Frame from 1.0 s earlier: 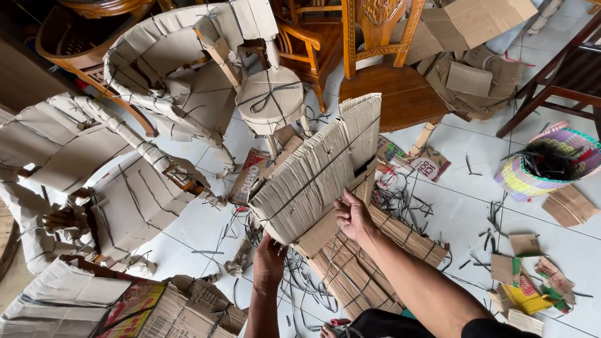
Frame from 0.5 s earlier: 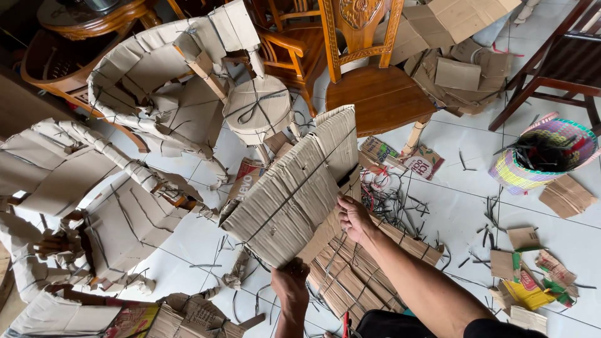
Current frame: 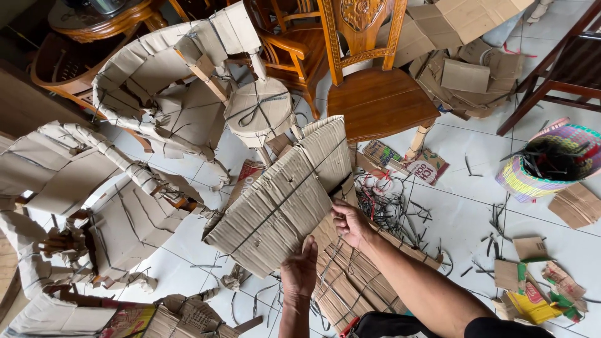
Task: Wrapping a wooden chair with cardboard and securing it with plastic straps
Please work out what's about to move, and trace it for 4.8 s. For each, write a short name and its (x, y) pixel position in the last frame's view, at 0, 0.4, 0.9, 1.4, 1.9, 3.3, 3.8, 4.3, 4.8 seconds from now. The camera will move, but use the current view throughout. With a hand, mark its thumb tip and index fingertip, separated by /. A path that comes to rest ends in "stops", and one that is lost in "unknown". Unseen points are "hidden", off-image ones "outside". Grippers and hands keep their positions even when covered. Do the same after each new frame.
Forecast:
left hand: (308, 255)/(300, 237) (308, 257)/(300, 247) (303, 253)/(299, 242) (296, 245)/(301, 243) (301, 229)/(308, 225) (348, 150)/(341, 112) (343, 155)/(338, 114) (343, 154)/(338, 113) (326, 160)/(308, 124)
right hand: (332, 207)/(332, 201) (330, 193)/(322, 190) (336, 190)/(333, 191) (345, 181)/(348, 184) (344, 183)/(344, 185) (340, 191)/(343, 197) (361, 184)/(358, 189) (356, 163)/(351, 177) (324, 122)/(331, 115)

